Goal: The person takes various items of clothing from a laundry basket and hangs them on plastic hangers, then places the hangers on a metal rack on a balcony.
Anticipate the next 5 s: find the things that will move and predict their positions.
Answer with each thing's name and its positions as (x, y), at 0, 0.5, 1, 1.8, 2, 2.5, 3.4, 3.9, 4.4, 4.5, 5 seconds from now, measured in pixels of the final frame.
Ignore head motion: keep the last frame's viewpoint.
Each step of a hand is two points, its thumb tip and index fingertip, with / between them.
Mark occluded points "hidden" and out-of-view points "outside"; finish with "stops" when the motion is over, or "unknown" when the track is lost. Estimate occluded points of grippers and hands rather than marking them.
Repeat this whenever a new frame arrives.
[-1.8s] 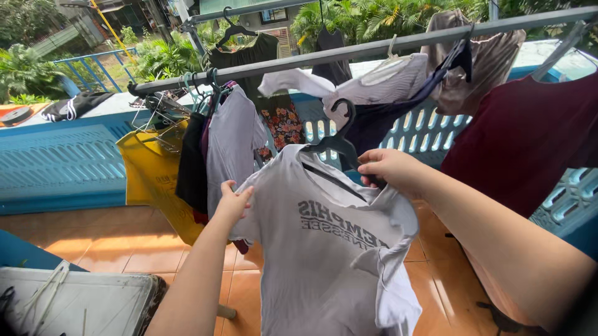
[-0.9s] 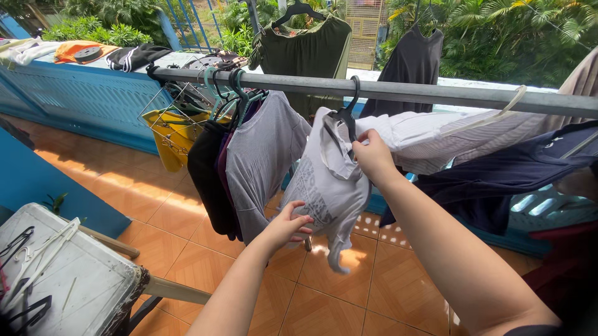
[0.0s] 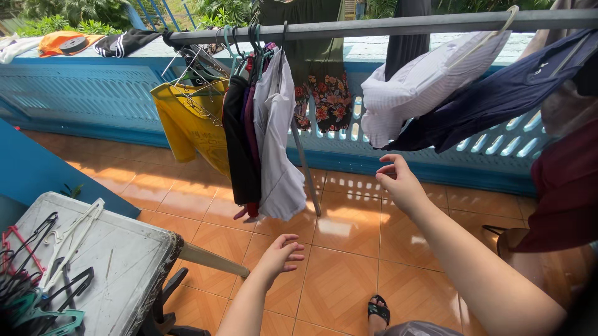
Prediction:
left hand: (294, 244)/(297, 238) outside outside unknown
right hand: (377, 174)/(380, 159) (350, 254)/(343, 234) outside unknown

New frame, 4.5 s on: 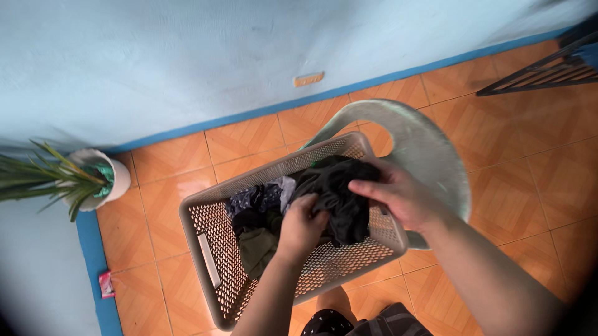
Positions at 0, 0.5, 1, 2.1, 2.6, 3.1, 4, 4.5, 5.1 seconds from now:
black shorts: (341, 196) outside outside outside outside outside outside outside outside
left hand: (325, 214)/(318, 201) outside outside outside outside outside outside unknown
right hand: (356, 183)/(349, 179) outside outside outside outside outside outside outside outside

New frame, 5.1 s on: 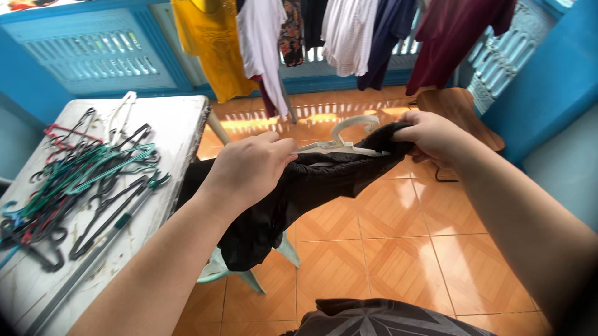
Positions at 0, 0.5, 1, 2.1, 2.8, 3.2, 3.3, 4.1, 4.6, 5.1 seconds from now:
black shorts: (299, 191) (357, 96) (341, 2) outside outside outside outside hidden hidden hidden
white plastic hanger: (336, 147) (373, 46) outside outside outside outside outside hidden hidden hidden
left hand: (291, 156)/(282, 157) (336, 75)/(329, 77) outside outside outside (308, 71)/(302, 74) (304, 79)/(299, 81) (500, 302)/(486, 313) outside outside
right hand: (391, 141)/(390, 134) (394, 82)/(396, 74) outside outside outside (316, 13)/(308, 12) (309, 20)/(300, 20) (371, 258)/(365, 279) outside outside

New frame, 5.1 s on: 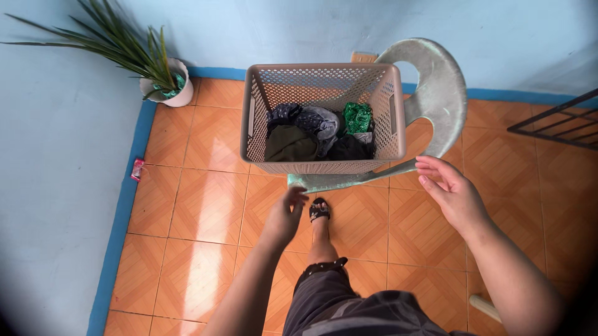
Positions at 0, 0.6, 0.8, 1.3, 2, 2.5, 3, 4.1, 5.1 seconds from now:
olive green shorts with dark lining: (290, 145) (310, 158) (355, 146) (534, 126) outside outside outside outside outside
left hand: (300, 200)/(302, 190) (302, 152)/(301, 161) (324, 148)/(337, 151) (404, 105)/(409, 107) outside outside outside outside outside
right hand: (420, 180)/(417, 162) (369, 125)/(364, 121) (382, 121)/(374, 127) outside/(576, 117) outside outside outside outside outside

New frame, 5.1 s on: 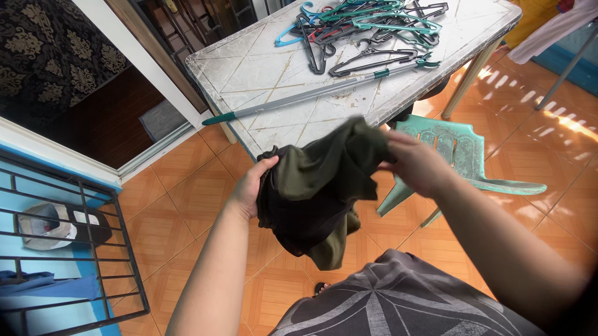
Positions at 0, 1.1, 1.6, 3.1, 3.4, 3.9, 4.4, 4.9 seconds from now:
olive green shorts with dark lining: (318, 191) (332, 203) (332, 200) (384, 100) (388, 89) (425, 79) (445, 127) outside
black plastic hanger: (371, 58) (371, 58) (371, 58) (368, 71) (389, 16) outside outside outside
left hand: (274, 157)/(294, 163) (352, 181)/(351, 181) (303, 188)/(302, 191) (349, 86)/(353, 91) (349, 88)/(355, 95) (375, 96)/(378, 105) (453, 49)/(452, 62) outside/(597, 164)
right hand: (385, 145)/(368, 138) (338, 145)/(342, 160) (350, 119)/(345, 121) (388, 69)/(390, 65) (405, 42)/(407, 40) outside (586, 121)/(574, 119) outside

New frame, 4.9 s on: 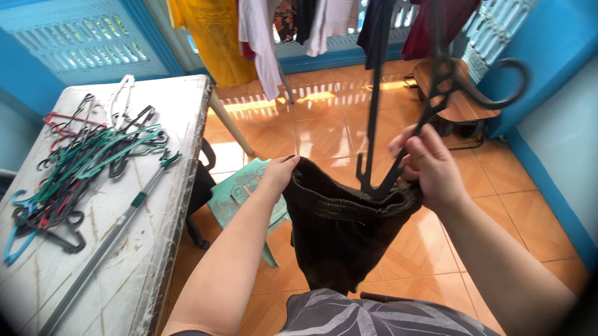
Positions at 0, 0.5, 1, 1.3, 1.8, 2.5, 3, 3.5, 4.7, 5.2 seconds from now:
olive green shorts with dark lining: (344, 229) (372, 158) (382, 65) (379, 22) outside outside outside outside hidden hidden
black plastic hanger: (430, 79) (397, 131) (378, 12) outside outside outside outside outside hidden hidden
left hand: (296, 158)/(300, 163) (324, 102)/(328, 102) (363, 43)/(363, 39) outside/(360, 6) outside outside (278, 13)/(280, 17) (270, 35)/(270, 39) (495, 240)/(483, 248) outside
right hand: (409, 145)/(402, 145) (421, 161)/(418, 161) (401, 48)/(398, 57) outside outside outside outside outside (378, 205)/(376, 218) outside

